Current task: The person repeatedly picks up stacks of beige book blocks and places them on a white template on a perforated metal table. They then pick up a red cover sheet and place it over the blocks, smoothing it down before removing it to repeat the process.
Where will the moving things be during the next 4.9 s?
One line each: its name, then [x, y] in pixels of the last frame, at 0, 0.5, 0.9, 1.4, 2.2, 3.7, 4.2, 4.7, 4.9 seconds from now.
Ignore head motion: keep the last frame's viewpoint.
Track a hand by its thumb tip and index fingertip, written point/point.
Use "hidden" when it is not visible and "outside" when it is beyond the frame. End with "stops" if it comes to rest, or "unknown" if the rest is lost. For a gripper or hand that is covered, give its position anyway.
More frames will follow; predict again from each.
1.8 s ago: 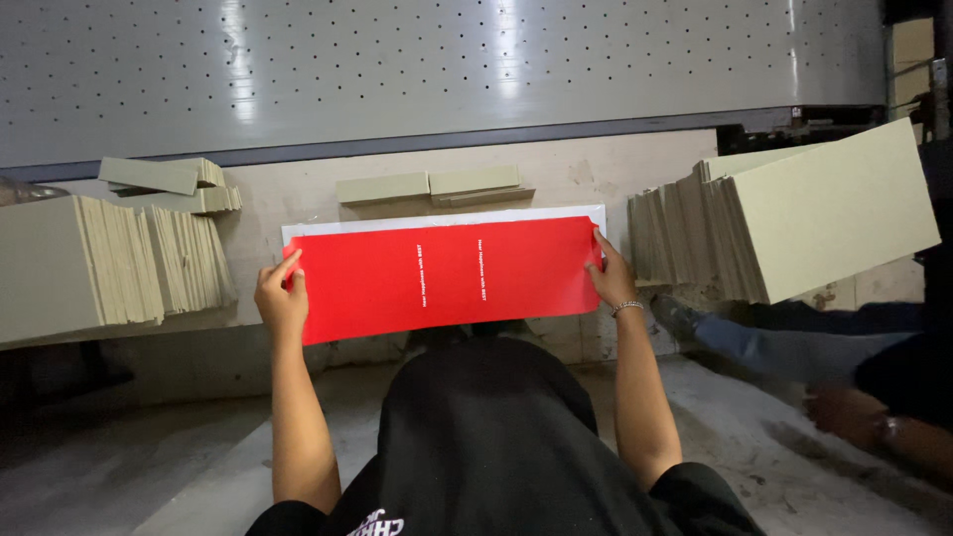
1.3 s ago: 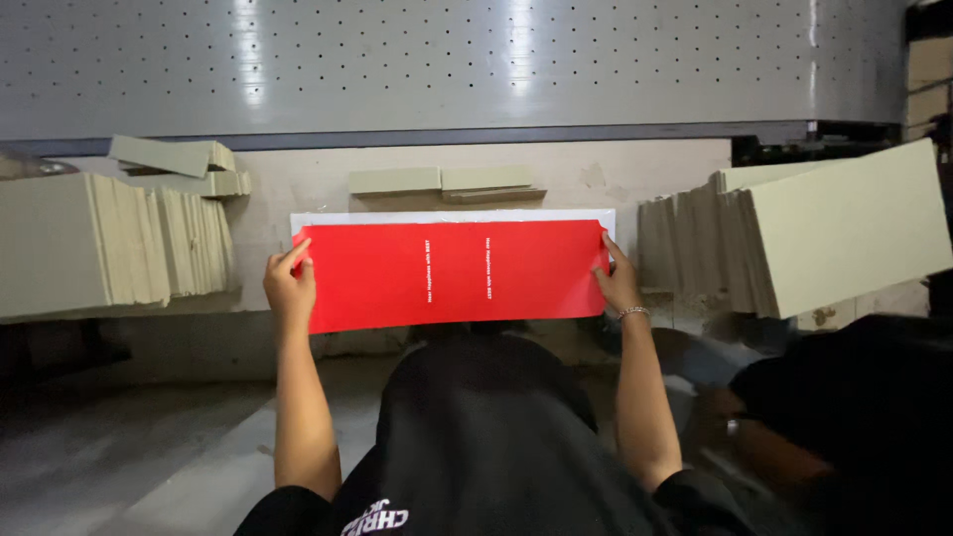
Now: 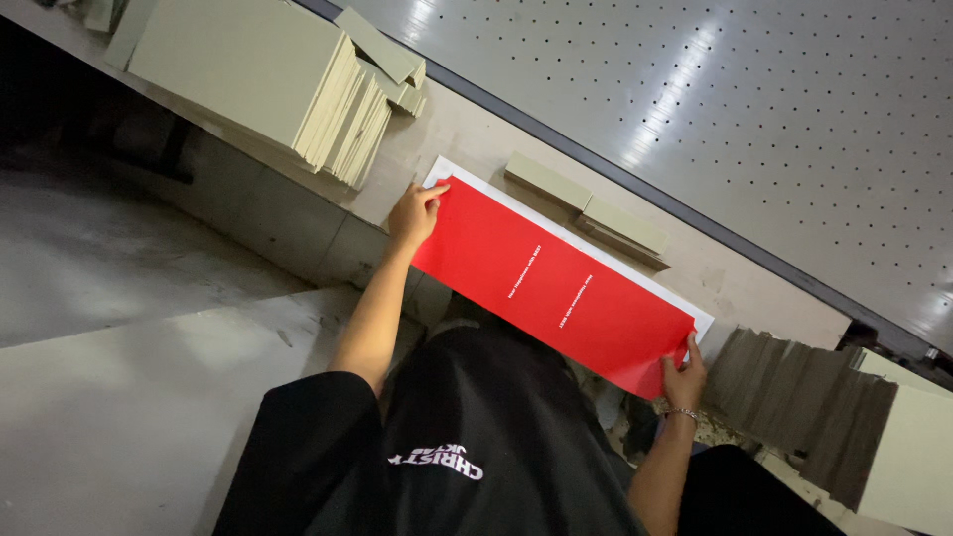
red cover sheet: [549, 287] [553, 285] [555, 285] [558, 283] [558, 283] [560, 286] [623, 206] [699, 36] [699, 36]
left hand: [442, 208]/[456, 190] [442, 210]/[452, 195] [522, 254]/[527, 220] [503, 235]/[502, 194] [495, 238]/[486, 194] [507, 304]/[546, 304] [486, 141]/[468, 125] outside [550, 174]/[545, 152]
right hand: [667, 357]/[694, 331] [667, 352]/[695, 328] [663, 360]/[695, 344] [511, 257]/[525, 225] [641, 308]/[677, 293] [582, 331]/[578, 312] [770, 322]/[784, 304] [893, 110]/[902, 113] [695, 257]/[704, 255]

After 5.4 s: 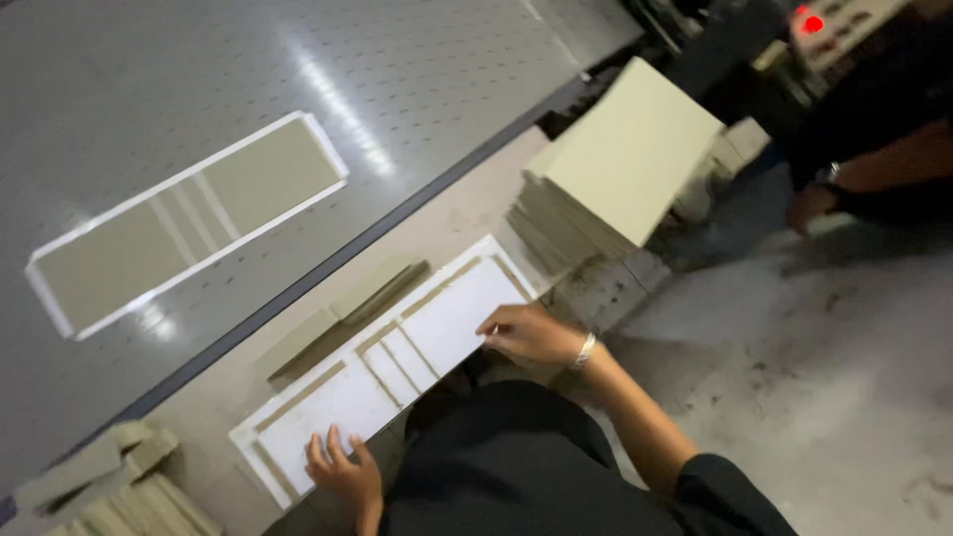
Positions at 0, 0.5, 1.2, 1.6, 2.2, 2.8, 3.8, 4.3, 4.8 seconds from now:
large beige cardboard panel: [633, 150] [634, 154] [484, 303] [484, 320] [468, 319] [467, 321] [461, 330] [457, 330] [454, 334]
large beige cardboard panel: outside outside outside outside outside outside [309, 479] [323, 445] [321, 439]
left hand: [350, 439]/[333, 431] [348, 437]/[336, 435] [341, 442]/[331, 434] [346, 440]/[333, 436] outside outside [360, 486]/[361, 474] [381, 454]/[378, 445] [386, 449]/[379, 440]
right hand: [489, 351]/[481, 343] [693, 219]/[635, 192] [491, 338]/[461, 351] [491, 361]/[465, 367] [482, 359]/[451, 363] [489, 359]/[453, 365] [483, 371]/[449, 366] [479, 375]/[448, 366] [464, 368]/[450, 348]

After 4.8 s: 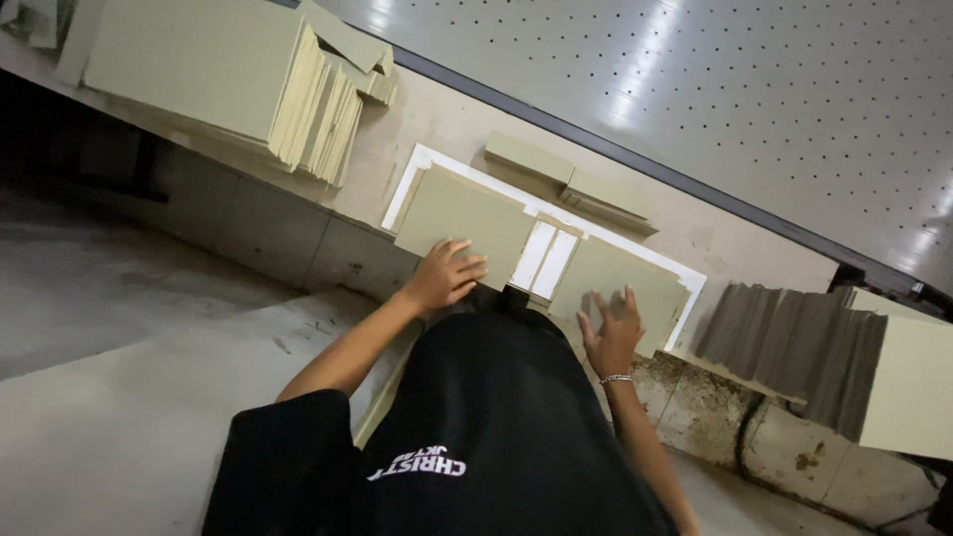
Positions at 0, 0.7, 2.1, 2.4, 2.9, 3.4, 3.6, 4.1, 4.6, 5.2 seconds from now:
narrow beige spine strip: hidden [536, 157] [524, 242] [538, 253] stops
narrow beige spine strip: [609, 194] [609, 194] [601, 181] [576, 167] [582, 264] [558, 266] stops
left hand: [486, 290]/[490, 279] [522, 174]/[535, 149] [522, 281]/[521, 231] [541, 285]/[544, 257] [543, 284]/[543, 254] [539, 273]/[539, 250] [541, 271]/[540, 248] [536, 281]/[549, 243] [538, 265]/[548, 236] [486, 236]/[467, 200]
right hand: [581, 320]/[594, 298] [604, 206]/[608, 178] [551, 180]/[559, 153] [574, 217]/[591, 196] [568, 301]/[584, 278] [537, 299]/[553, 274] [536, 297]/[552, 273] [544, 281]/[565, 245] [548, 278]/[566, 246] [608, 282]/[645, 261]

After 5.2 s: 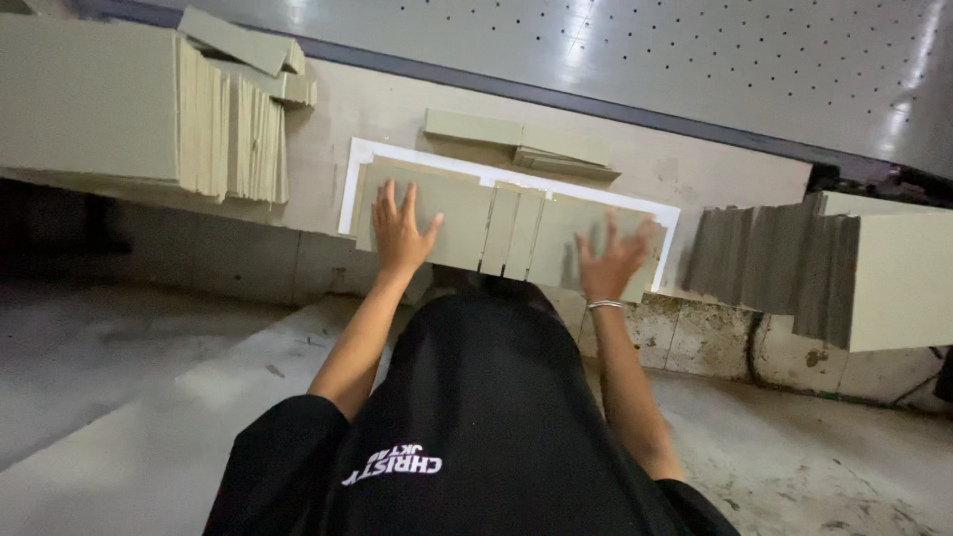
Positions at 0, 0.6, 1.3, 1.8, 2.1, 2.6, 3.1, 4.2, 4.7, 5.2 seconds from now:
left hand: [443, 221]/[415, 189] [448, 221]/[409, 174] [483, 229]/[463, 239] [434, 220]/[426, 227] [423, 213]/[415, 228] [428, 198]/[415, 216] [422, 197]/[420, 198] unknown
right hand: [578, 240]/[610, 211] [580, 246]/[636, 215] [577, 242]/[582, 242] [588, 254]/[592, 256] [576, 252]/[582, 257] [583, 256]/[584, 251] [573, 264]/[577, 267] outside outside outside

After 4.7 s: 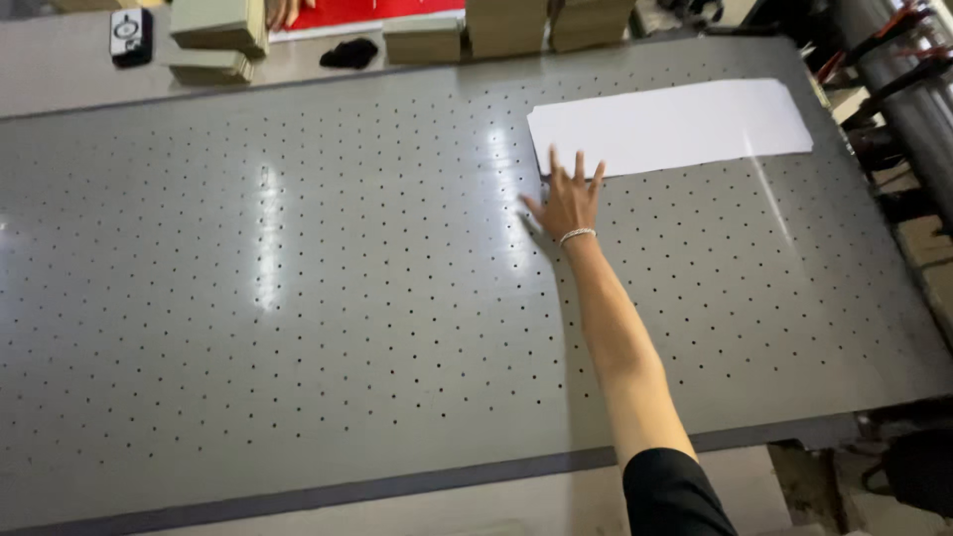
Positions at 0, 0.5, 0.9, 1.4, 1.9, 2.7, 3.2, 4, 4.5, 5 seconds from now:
red cover sheet: [669, 128] [620, 180] [501, 386] outside outside outside outside outside outside outside
right hand: [525, 202]/[553, 152] [554, 259]/[565, 230] [476, 455]/[483, 427] [557, 483]/[556, 461] [631, 515]/[627, 493] outside/[650, 527] outside outside outside outside

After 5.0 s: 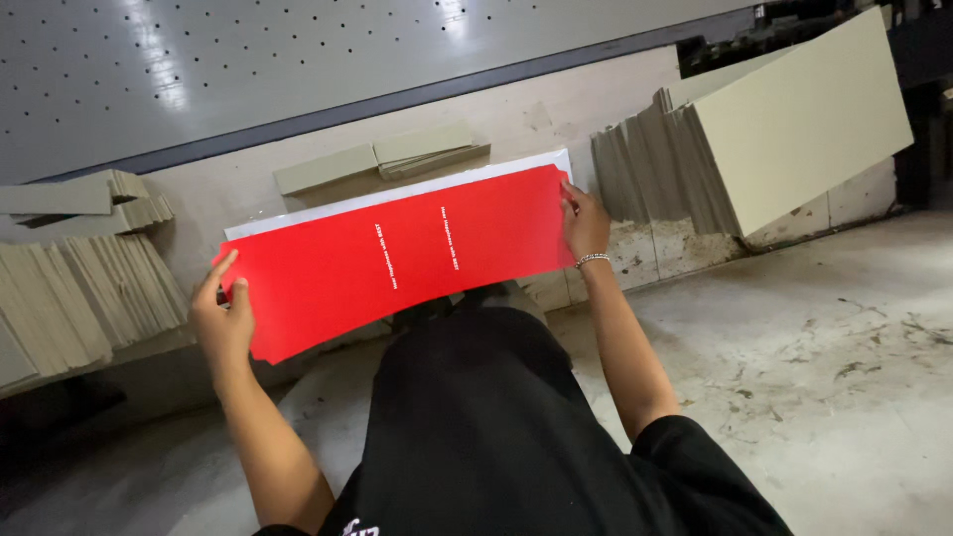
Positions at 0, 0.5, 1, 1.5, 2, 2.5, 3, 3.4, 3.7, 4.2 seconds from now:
left hand: [238, 288]/[233, 256] [241, 289]/[235, 256] [243, 289]/[238, 258] [248, 283]/[241, 250] [260, 274]/[253, 250] [257, 276]/[249, 247] [286, 261]/[277, 244] [326, 261]/[295, 243] [302, 262]/[265, 232] [340, 258]/[311, 230]
right hand: [562, 209]/[561, 187] [556, 209]/[556, 181] [558, 210]/[556, 182] [557, 207]/[556, 182] [554, 206]/[552, 179] [556, 205]/[555, 179] [555, 204]/[557, 184] [555, 206]/[559, 187] [365, 255]/[360, 236] [499, 197]/[510, 159]

